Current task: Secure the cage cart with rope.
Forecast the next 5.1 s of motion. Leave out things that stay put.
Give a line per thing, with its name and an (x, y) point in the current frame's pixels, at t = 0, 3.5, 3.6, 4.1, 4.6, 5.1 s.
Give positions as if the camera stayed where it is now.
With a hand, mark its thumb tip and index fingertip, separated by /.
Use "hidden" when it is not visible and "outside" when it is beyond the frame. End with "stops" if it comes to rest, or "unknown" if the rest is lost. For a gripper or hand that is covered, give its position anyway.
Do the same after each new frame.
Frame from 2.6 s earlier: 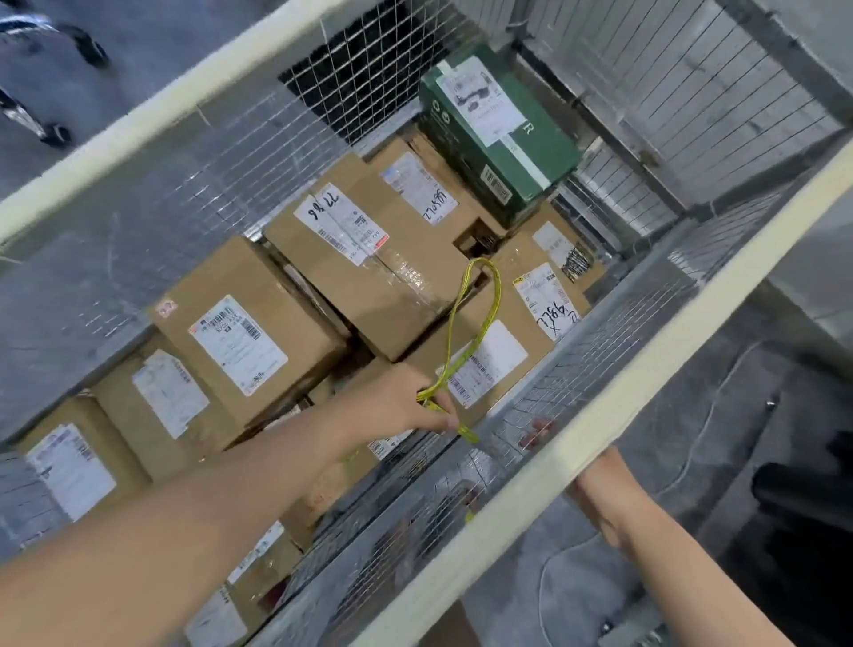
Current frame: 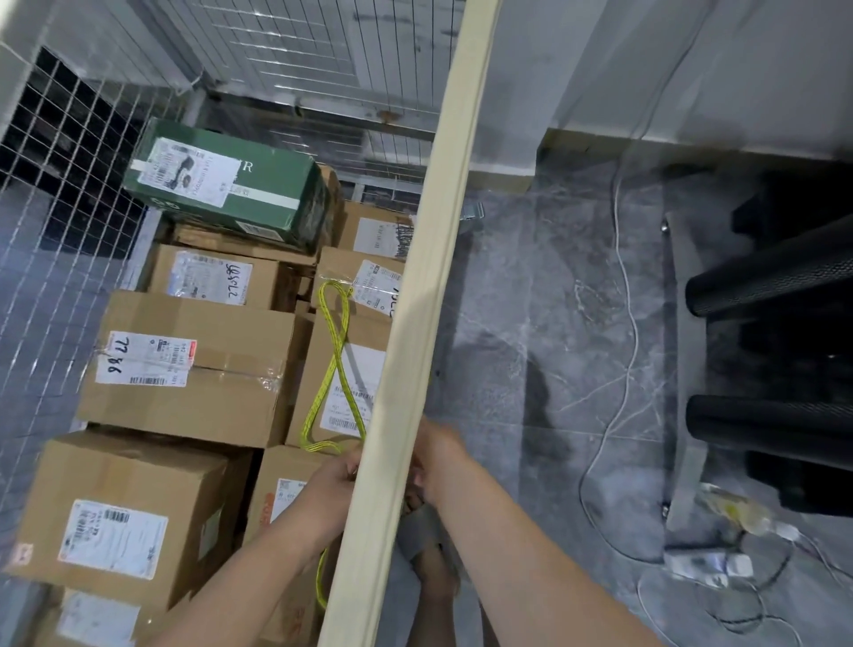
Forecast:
yellow elastic rope: (328, 387) hidden (315, 295) outside hidden hidden
right hand: (395, 402)/(395, 430) (482, 288)/(483, 284) (481, 270)/(478, 269) (405, 102)/(409, 69) unknown

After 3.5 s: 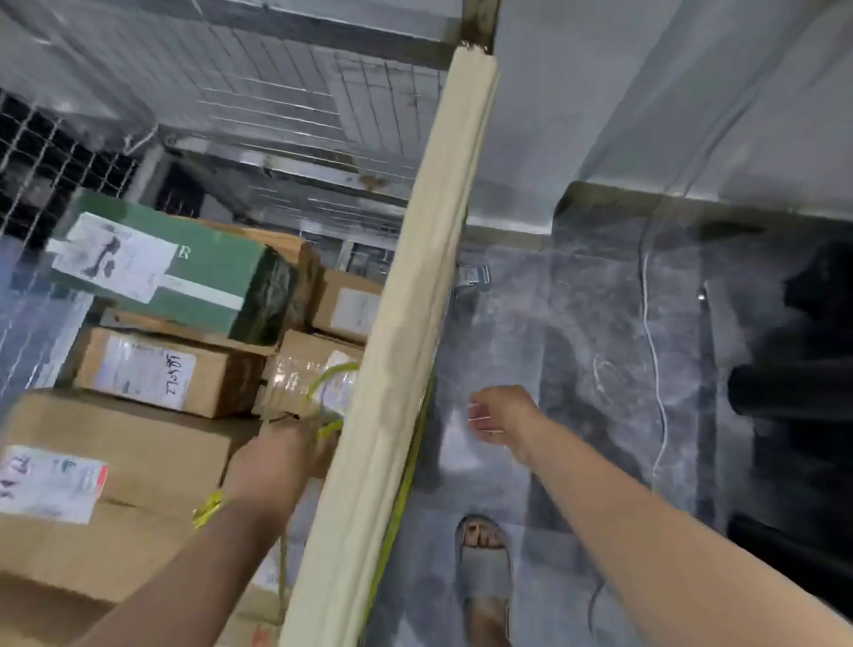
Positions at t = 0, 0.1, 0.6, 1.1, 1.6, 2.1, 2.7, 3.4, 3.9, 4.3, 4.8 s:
yellow elastic rope: hidden (241, 439) outside hidden hidden hidden hidden hidden outside outside hidden
right hand: (471, 408)/(471, 409) (468, 393)/(463, 398) (234, 364)/(262, 278) unknown

